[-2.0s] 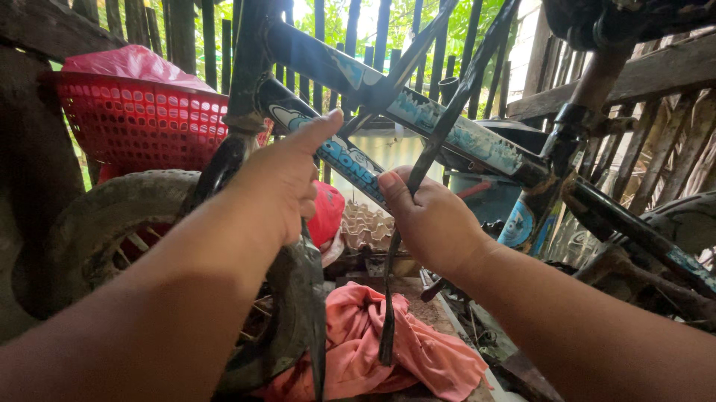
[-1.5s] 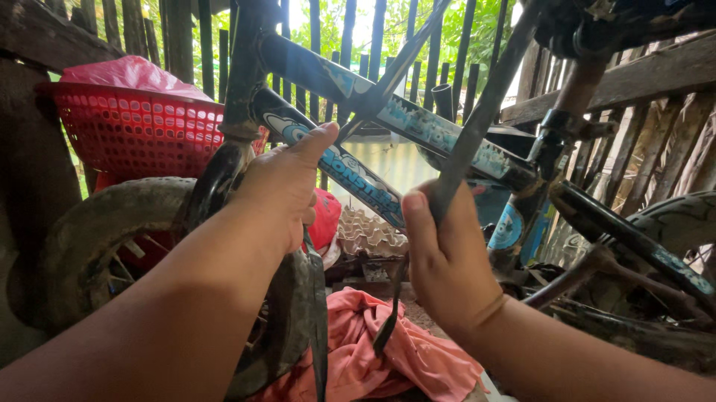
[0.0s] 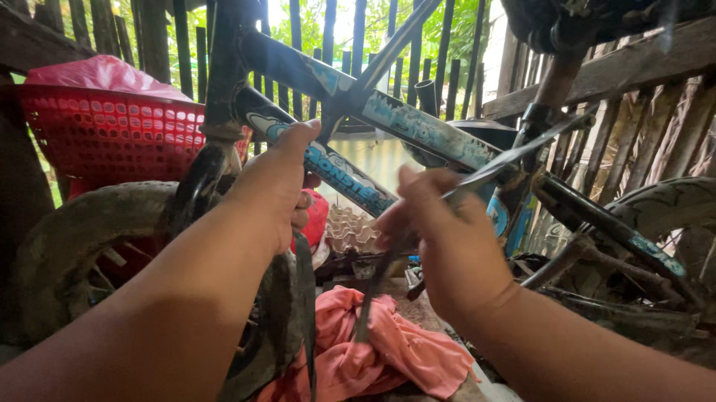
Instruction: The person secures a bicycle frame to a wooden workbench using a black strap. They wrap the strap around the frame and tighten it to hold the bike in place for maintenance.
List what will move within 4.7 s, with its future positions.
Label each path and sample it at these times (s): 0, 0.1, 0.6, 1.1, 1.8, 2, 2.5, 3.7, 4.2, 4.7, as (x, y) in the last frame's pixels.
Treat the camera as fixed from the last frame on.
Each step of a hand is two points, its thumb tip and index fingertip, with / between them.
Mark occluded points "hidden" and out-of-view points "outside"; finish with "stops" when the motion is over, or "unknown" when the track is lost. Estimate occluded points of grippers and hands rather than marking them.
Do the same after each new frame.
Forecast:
long black rubber strap: (464, 188) (494, 178) (390, 208) (376, 194) (366, 183) (364, 168) (354, 150) (397, 139) (412, 159) (448, 178)
left hand: (314, 125)/(311, 163) (315, 125)/(310, 163) (311, 124)/(311, 160) (316, 119)/(318, 155) (361, 148)/(358, 179) (367, 170)/(349, 195) (357, 166)/(342, 187) (332, 137)/(327, 163) (341, 141)/(331, 165) (335, 141)/(328, 158)
right hand: (411, 169)/(400, 198) (454, 146)/(430, 179) (330, 264)/(321, 290) (317, 250)/(316, 281) (312, 250)/(315, 274) (320, 285)/(315, 280) (310, 253)/(330, 252) (381, 159)/(380, 159) (394, 176)/(381, 175) (433, 197)/(422, 193)

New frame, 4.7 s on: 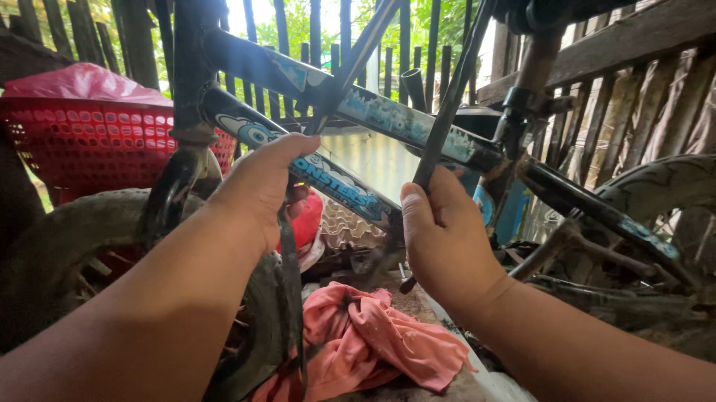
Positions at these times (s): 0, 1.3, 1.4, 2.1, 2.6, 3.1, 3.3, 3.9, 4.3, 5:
black and blue child's bicycle: (408, 123) (408, 123) (408, 123) (404, 125) (404, 120) (404, 121) (402, 122) (399, 118) (394, 119) (403, 119)
long black rubber strap: (425, 170) (385, 169) (385, 170) (314, 159) (338, 122) (341, 140) stops
left hand: (311, 138)/(307, 155) (372, 197)/(361, 223) (372, 201)/(360, 228) (291, 181)/(294, 204) (195, 117)/(189, 109) (215, 159)/(197, 124) (182, 164)/(161, 143) (163, 221)/(162, 194) (166, 228)/(181, 186) (156, 234)/(169, 179)
right hand: (410, 189)/(400, 186) (371, 195)/(367, 190) (371, 194)/(369, 192) (354, 208)/(362, 201) (356, 205)/(362, 199) (357, 204)/(365, 200) (356, 205)/(362, 198) (344, 201)/(366, 194) (306, 182)/(346, 191) (309, 188)/(343, 186)

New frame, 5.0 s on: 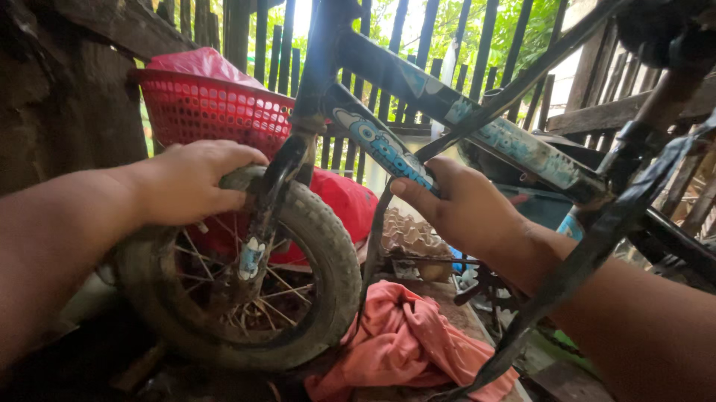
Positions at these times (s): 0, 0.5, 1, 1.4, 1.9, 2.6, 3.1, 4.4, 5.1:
black and blue child's bicycle: (501, 136) (512, 144) (526, 148) (529, 146) (523, 146) (507, 139) (502, 135) (503, 131) (506, 121)
left hand: (257, 205)/(273, 159) (301, 129)/(291, 81) (354, 114)/(322, 95) (345, 108)/(319, 87) (344, 111)/(322, 100) (346, 115)/(324, 115) (338, 129)/(315, 115) (310, 170)/(294, 166) (311, 159)/(293, 159)
right hand: (398, 188)/(425, 191) (397, 192)/(431, 194) (402, 192)/(428, 187) (407, 193)/(430, 184) (406, 196)/(433, 185) (407, 194)/(431, 187) (407, 191)/(433, 184) (413, 205)/(448, 202) (413, 195)/(445, 195)

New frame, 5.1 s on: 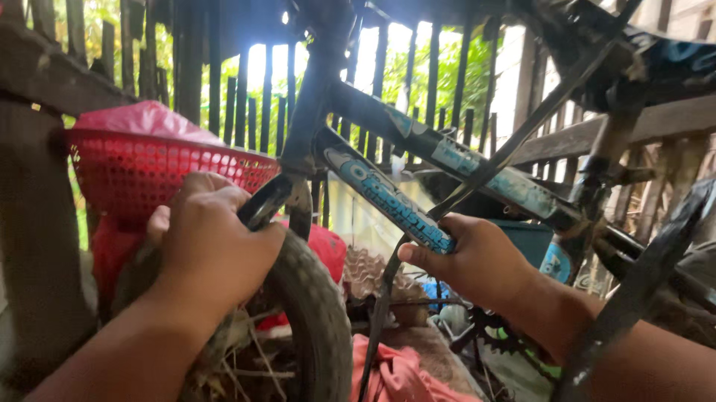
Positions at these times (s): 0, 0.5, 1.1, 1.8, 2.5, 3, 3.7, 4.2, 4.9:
black and blue child's bicycle: (481, 173) (481, 172) (474, 175) (486, 185) (484, 183) (491, 182) (511, 139) (508, 132) (500, 140)
left hand: (280, 223)/(259, 225) (241, 239)/(227, 224) (192, 248)/(220, 260) (227, 226)/(241, 251) (196, 227)/(223, 242) (196, 230)/(230, 255) (174, 167)/(206, 195) (169, 161)/(194, 186) (157, 172)/(164, 186)
right hand: (395, 253)/(425, 248) (396, 262)/(428, 256) (402, 254)/(435, 255) (403, 256)/(433, 251) (400, 262)/(431, 258) (398, 267)/(425, 254) (409, 223)/(431, 220) (404, 204)/(430, 207) (401, 221)/(431, 223)

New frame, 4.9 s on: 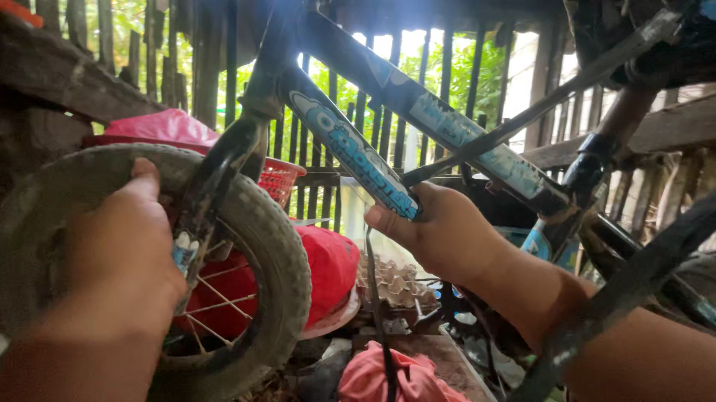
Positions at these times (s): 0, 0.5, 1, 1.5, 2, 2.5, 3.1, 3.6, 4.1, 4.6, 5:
black and blue child's bicycle: (470, 140) (451, 165) (450, 171) (450, 171) (461, 178) (445, 164) (436, 157) (450, 167) (459, 171) (454, 173) (444, 169)
left hand: (133, 156)/(145, 172) (128, 199)/(117, 217) (166, 212)/(158, 227) (187, 224)/(200, 245) (199, 228)/(222, 236) (125, 198)/(148, 224) (110, 207)/(63, 189) (357, 187)/(344, 188) (354, 161)/(357, 172) (352, 160)/(350, 171) (338, 157)/(333, 159)
right hand: (368, 216)/(405, 222) (359, 241)/(401, 254) (363, 246)/(396, 246) (368, 248)/(401, 249) (375, 254)/(412, 256) (360, 241)/(394, 244) (353, 231)/(382, 230) (364, 243)/(401, 243) (366, 250)/(403, 248) (401, 271)/(425, 236) (502, 294)/(505, 286)

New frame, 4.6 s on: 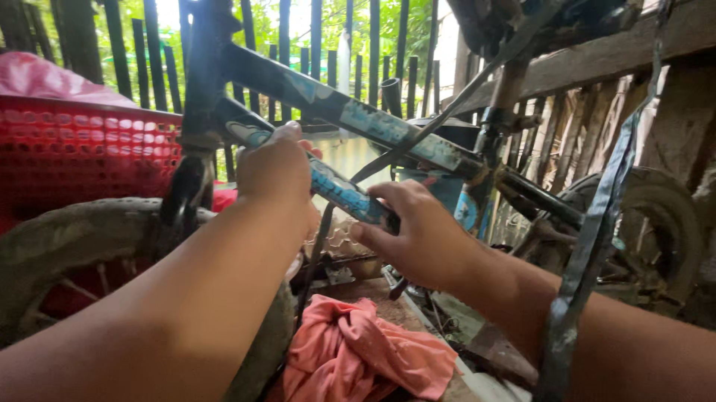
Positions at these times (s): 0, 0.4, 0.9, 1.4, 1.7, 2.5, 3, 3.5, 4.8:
black and blue child's bicycle: (392, 131) (381, 126) (377, 130) (373, 130) (373, 130) (382, 129) (375, 129) (343, 113) (320, 122)
left hand: (288, 126)/(288, 137) (274, 125)/(268, 126) (271, 124)/(264, 126) (275, 130)/(268, 131) (277, 130)/(271, 133) (282, 118)/(275, 122) (307, 145)/(302, 157) (247, 124)/(242, 133) (222, 125)/(215, 137)
right hand: (355, 231)/(372, 194) (442, 238)/(444, 231) (457, 232)/(465, 212) (468, 234)/(480, 224) (503, 207)/(505, 213) (588, 213)/(551, 219) (574, 199)/(542, 216) (558, 193)/(523, 226) (457, 193)/(438, 207)

